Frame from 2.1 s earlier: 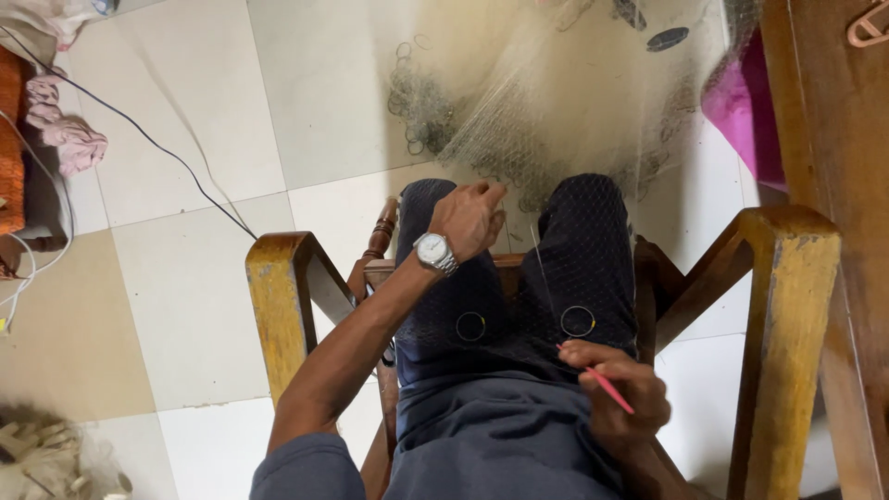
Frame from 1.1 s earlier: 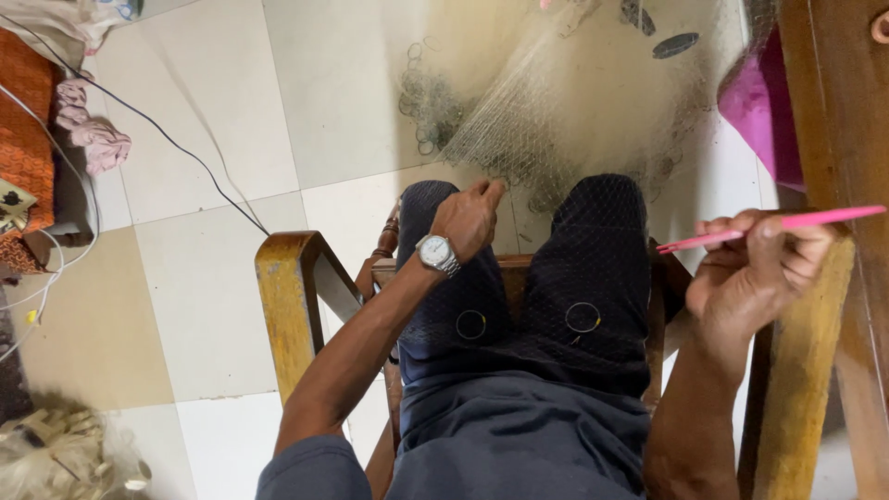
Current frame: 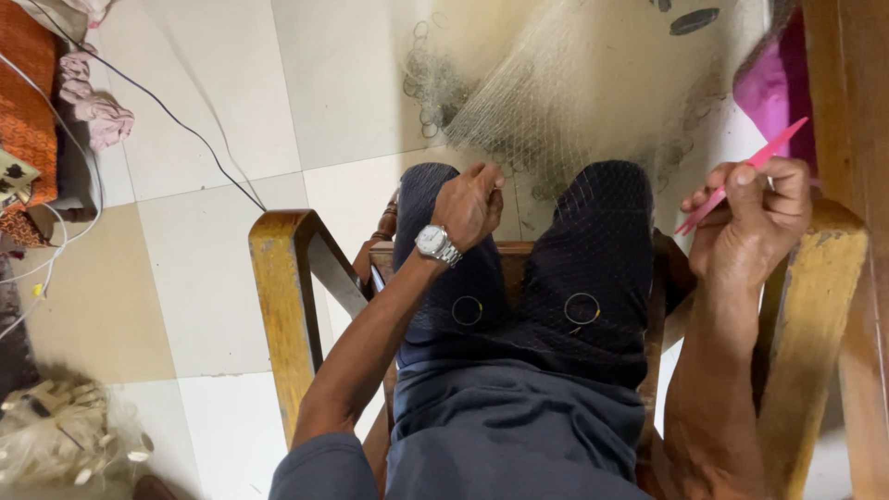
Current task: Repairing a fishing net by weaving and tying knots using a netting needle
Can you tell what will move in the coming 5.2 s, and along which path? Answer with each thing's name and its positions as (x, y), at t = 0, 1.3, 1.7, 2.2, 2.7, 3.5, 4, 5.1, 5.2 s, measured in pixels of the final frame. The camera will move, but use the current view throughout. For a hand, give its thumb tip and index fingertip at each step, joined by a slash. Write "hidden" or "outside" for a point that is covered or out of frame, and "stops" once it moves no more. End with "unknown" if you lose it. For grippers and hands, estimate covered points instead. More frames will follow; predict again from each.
pink netting needle: (743, 175) (684, 222) (667, 242) (611, 284) (611, 198) (547, 213) (512, 330) (442, 358) (432, 354)
translucent fishing net: (549, 108) (540, 120) (543, 114) (550, 107) (550, 108) (543, 108) (543, 110) (526, 107) (530, 109)
left hand: (495, 191)/(497, 184) (512, 272)/(524, 265) (532, 257)/(539, 240) (547, 225)/(550, 217) (541, 223)/(541, 217) (530, 228)/(528, 225) (543, 225)/(546, 218) (557, 243)/(550, 229) (559, 243)/(547, 230)
right hand: (741, 162)/(752, 178) (677, 212)/(683, 219) (663, 228)/(661, 236) (609, 284)/(606, 280) (610, 197)/(590, 199) (533, 213)/(538, 215) (498, 347)/(492, 345) (442, 362)/(423, 366) (428, 359)/(412, 362)

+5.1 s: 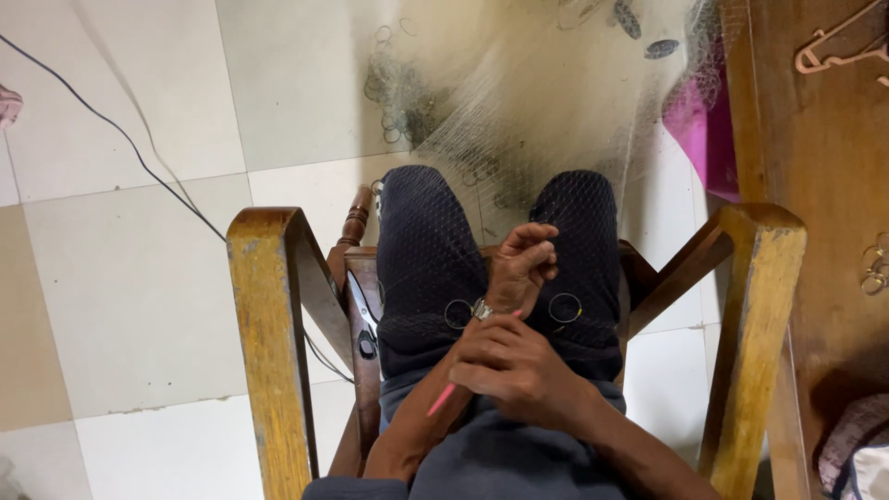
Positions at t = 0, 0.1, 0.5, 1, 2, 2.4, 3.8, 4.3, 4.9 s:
pink netting needle: (474, 362) (466, 359) (473, 354) (461, 354) (537, 404) (423, 372) (576, 244) (560, 238) (538, 227)
translucent fishing net: (522, 118) (526, 120) (531, 119) (527, 118) (556, 131) (545, 127) (538, 116) stops
left hand: (549, 248)/(543, 235) (551, 248)/(540, 236) (547, 245)/(536, 240) (547, 246)/(531, 243) (553, 264)/(537, 261) (552, 261)/(535, 258) (548, 247)/(534, 243) stops
right hand: (476, 367)/(452, 373) (465, 364)/(442, 369) (471, 364)/(446, 361) (455, 356)/(437, 361) (540, 404)/(526, 401) (424, 371)/(416, 373) (589, 242)/(583, 237) (572, 239)/(563, 227) (530, 225)/(528, 223)

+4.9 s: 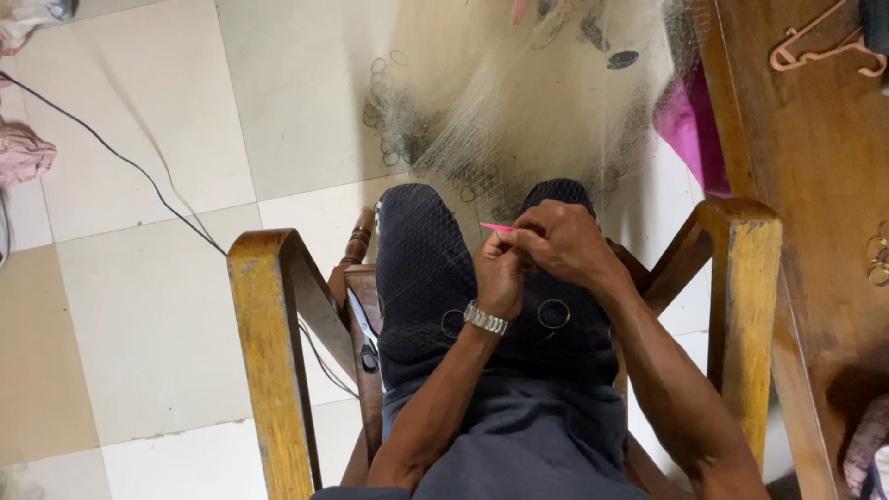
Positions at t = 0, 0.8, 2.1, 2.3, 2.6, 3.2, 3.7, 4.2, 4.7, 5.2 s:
pink netting needle: (517, 231) (493, 239) (568, 223) (601, 188) (533, 232) (593, 197) (588, 195) (571, 237) (514, 342) (525, 408)
left hand: (531, 249)/(525, 244) (526, 241)/(522, 241) (533, 247)/(519, 243) (533, 246)/(520, 242) (533, 248)/(519, 245) (534, 248)/(520, 245) (534, 248)/(519, 246) (535, 249)/(522, 246) (531, 249)/(521, 247) (537, 266)/(522, 265)
right hand: (508, 229)/(508, 227) (500, 242)/(497, 225) (565, 218)/(547, 219) (602, 185)/(589, 182) (549, 207)/(527, 221) (579, 205)/(564, 215) (575, 206)/(562, 215) (562, 253)/(552, 258) (512, 346)/(495, 352) (530, 406)/(506, 399)

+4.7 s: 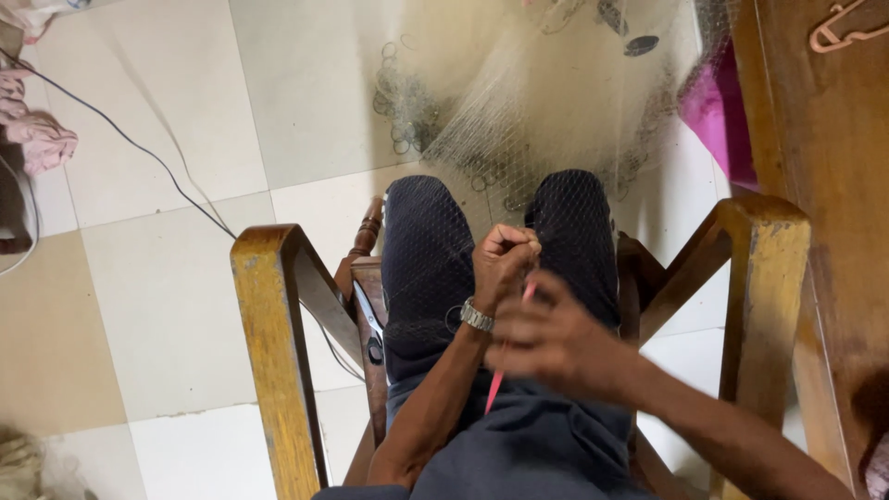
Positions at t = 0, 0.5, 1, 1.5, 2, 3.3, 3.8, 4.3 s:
pink netting needle: (510, 347) (518, 416) (510, 405) (489, 406) (475, 402) (558, 242) (537, 237) (498, 216)
left hand: (536, 246)/(524, 243) (539, 265)/(523, 264) (536, 271)/(519, 267) (517, 268)/(510, 270) (515, 266)/(508, 271) (511, 226)/(512, 250) (506, 223)/(514, 248) (501, 219)/(514, 239)
right hand: (506, 352)/(490, 357) (523, 414)/(498, 407) (514, 409)/(489, 400) (492, 412)/(468, 393) (475, 410)/(453, 395) (572, 245)/(559, 237) (544, 240)/(540, 226) (490, 220)/(488, 213)

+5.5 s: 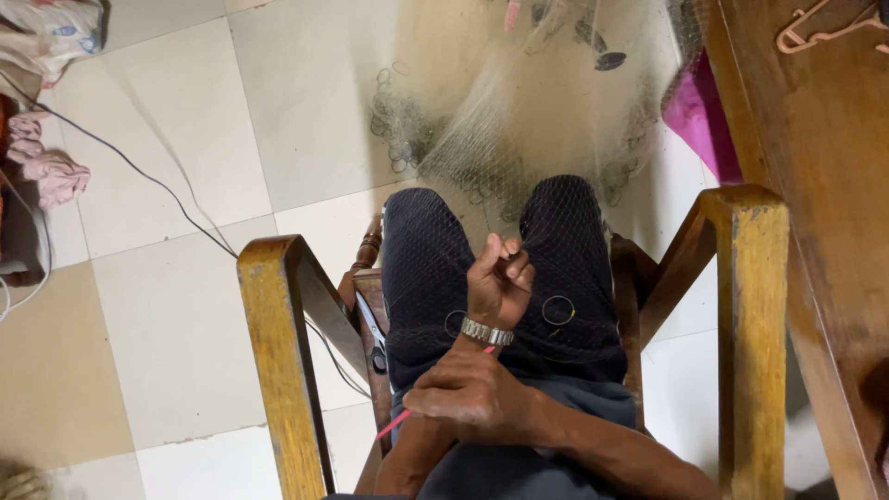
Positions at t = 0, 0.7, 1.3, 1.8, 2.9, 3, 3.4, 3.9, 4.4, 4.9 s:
pink netting needle: (436, 393) (643, 275) (568, 295) (563, 295) (587, 241) (585, 248) (435, 309) (446, 315) (563, 236) (576, 246)
translucent fishing net: (517, 131) (530, 118) (524, 123) (508, 127) (524, 99) (523, 99) (527, 103) (532, 114) (507, 117) (497, 111)
left hand: (494, 238)/(501, 258) (502, 258)/(502, 250) (546, 259)/(552, 252) (524, 253)/(528, 245) (515, 261)/(518, 254) (518, 262)/(522, 256) (502, 255)/(511, 241) (514, 244)/(524, 249) stops
right hand: (422, 401)/(407, 404) (627, 278)/(628, 277) (573, 305)/(559, 299) (570, 308)/(559, 303) (595, 260)/(578, 246) (598, 264)/(577, 255) (457, 299)/(440, 307) (457, 304)/(450, 312) (576, 246)/(568, 236) (593, 250)/(589, 252)

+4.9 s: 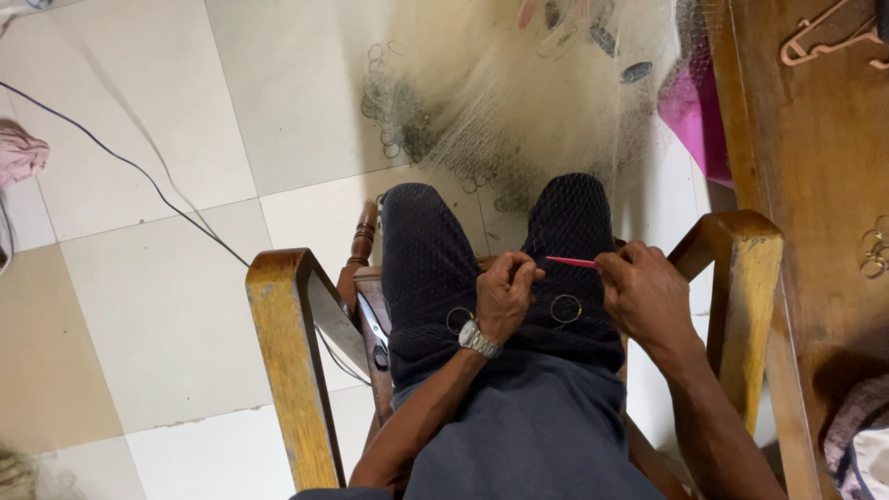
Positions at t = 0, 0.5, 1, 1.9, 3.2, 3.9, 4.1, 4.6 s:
pink netting needle: (586, 262) (561, 257) (518, 266) (637, 287) (420, 312) (582, 258) stops
left hand: (530, 263)/(534, 267) (511, 256)/(515, 261) (516, 263)/(521, 262) (547, 276)/(551, 264) (553, 264)/(553, 266) stops
right hand: (604, 268)/(598, 268) (571, 256)/(566, 252) (524, 266)/(525, 262) (637, 290)/(631, 285) (432, 315)/(438, 316) (598, 259)/(596, 255) (603, 260)/(601, 258) (597, 260)/(593, 257)

